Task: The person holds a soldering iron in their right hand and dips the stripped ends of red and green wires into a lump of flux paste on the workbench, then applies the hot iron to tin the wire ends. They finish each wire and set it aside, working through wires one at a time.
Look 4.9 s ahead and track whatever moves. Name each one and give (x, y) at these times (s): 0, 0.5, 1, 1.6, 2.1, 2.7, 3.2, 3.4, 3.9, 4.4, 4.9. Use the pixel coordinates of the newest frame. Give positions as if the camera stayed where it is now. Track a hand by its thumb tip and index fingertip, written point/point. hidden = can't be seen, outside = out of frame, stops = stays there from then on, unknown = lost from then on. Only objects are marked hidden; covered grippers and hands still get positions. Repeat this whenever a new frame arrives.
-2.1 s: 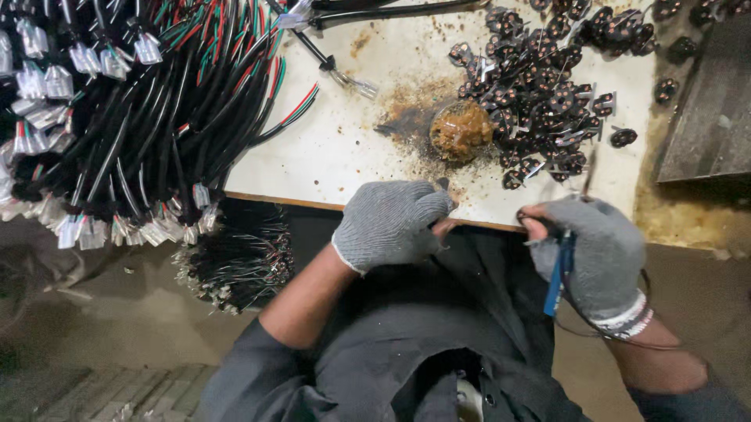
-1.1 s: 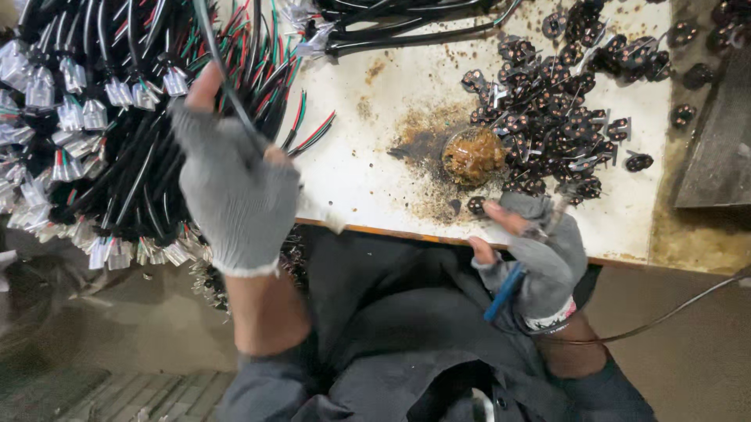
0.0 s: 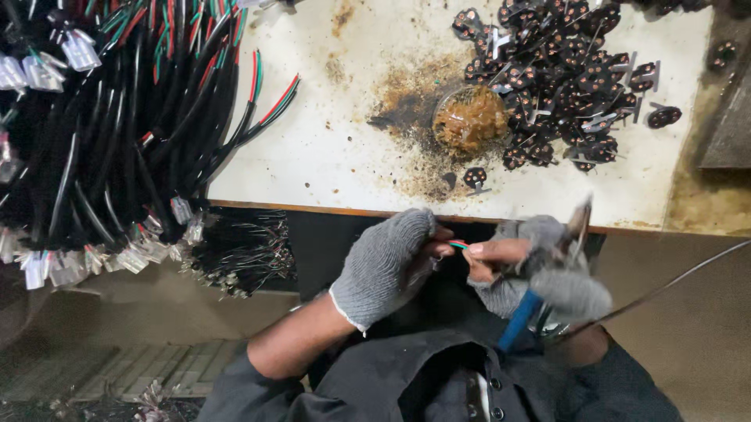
blue-handled soldering iron: (547, 279) (558, 279) (551, 240) (556, 234) (552, 243) (574, 242) (519, 218) (508, 211) (517, 214) (546, 246) (509, 271)
black cable with red and green wires: (432, 245) (426, 249) (428, 233) (428, 231) (429, 235) (407, 242) (394, 162) (394, 162) (420, 221) (429, 212) (434, 214)
small black switch plate with copper contacts: (474, 177) (474, 177) (474, 177) (474, 177) (474, 177) (474, 177) (470, 186) (465, 189) (453, 193) stops
left hand: (442, 251)/(438, 237) (455, 261)/(453, 258) (450, 239)/(449, 232) (447, 240)/(448, 230) (459, 244)/(450, 232) (445, 239)/(438, 230) (434, 165)/(400, 166) (437, 159)/(403, 162) (442, 229)/(434, 216) (442, 232)/(439, 211) (441, 232)/(426, 210)
right hand: (485, 250)/(489, 258) (469, 268)/(463, 279) (479, 231)/(487, 225) (476, 236)/(490, 227) (478, 239)/(495, 227) (499, 225)/(504, 219) (492, 212)/(505, 193) (490, 212)/(496, 188) (462, 217)/(483, 215) (495, 259)/(515, 229) (496, 266)/(490, 250)

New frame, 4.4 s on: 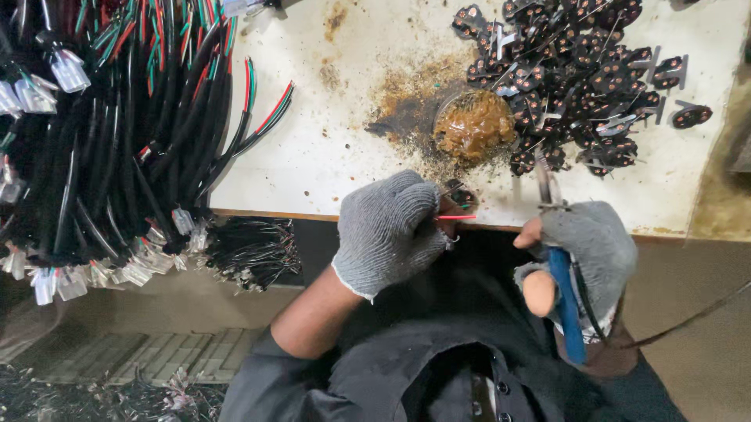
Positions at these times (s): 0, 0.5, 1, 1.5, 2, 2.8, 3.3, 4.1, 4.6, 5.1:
blue-handled soldering iron: (559, 252) (521, 272) (513, 274) (517, 277) (513, 268) (557, 260) (540, 221) (569, 254) (587, 226) (544, 246)
black cable with red and green wires: (434, 217) (440, 218) (444, 220) (446, 223) (445, 217) (450, 211) (451, 215) (450, 225) (456, 234) (450, 224)
small black switch plate with copper contacts: (462, 198) (462, 198) (462, 198) (462, 198) (462, 198) (463, 196) (464, 200) (473, 190) (478, 218) (472, 205)
left hand: (448, 235)/(445, 214) (449, 235)/(432, 213) (451, 231)/(439, 214) (455, 234)/(441, 213) (451, 227)/(438, 211) (456, 223)/(441, 205) (458, 224)/(447, 202) (440, 231)/(438, 221) (454, 246)/(448, 232) (442, 249)/(435, 230)
right hand: (503, 267)/(526, 233) (507, 267)/(501, 250) (489, 273)/(490, 256) (503, 270)/(509, 270) (496, 258)/(513, 272) (511, 277)/(521, 240) (480, 212)/(495, 200) (489, 255)/(493, 244) (498, 222)/(509, 217) (469, 236)/(484, 234)

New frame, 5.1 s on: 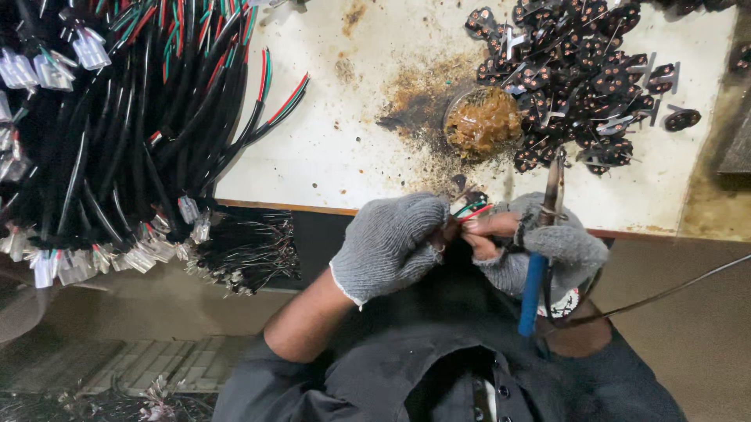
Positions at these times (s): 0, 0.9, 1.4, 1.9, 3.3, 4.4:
blue-handled soldering iron: (542, 244) (557, 239) (558, 232) (545, 247) (557, 238) (505, 224)
black cable with red and green wires: (452, 222) (453, 236) (442, 229) (432, 226) (433, 251) (436, 220)
small black switch plate with copper contacts: (475, 202) (474, 203) (464, 179) (453, 182) (474, 210) (457, 209)
left hand: (444, 246)/(437, 227) (446, 258)/(452, 239) (463, 240)/(455, 231) (464, 237)/(447, 234) (464, 281)/(446, 263) (449, 236)/(444, 220)
right hand: (470, 234)/(485, 232) (476, 240)/(481, 232) (481, 236)/(534, 210) (470, 241)/(483, 232) (477, 223)/(493, 200) (463, 215)/(466, 203)

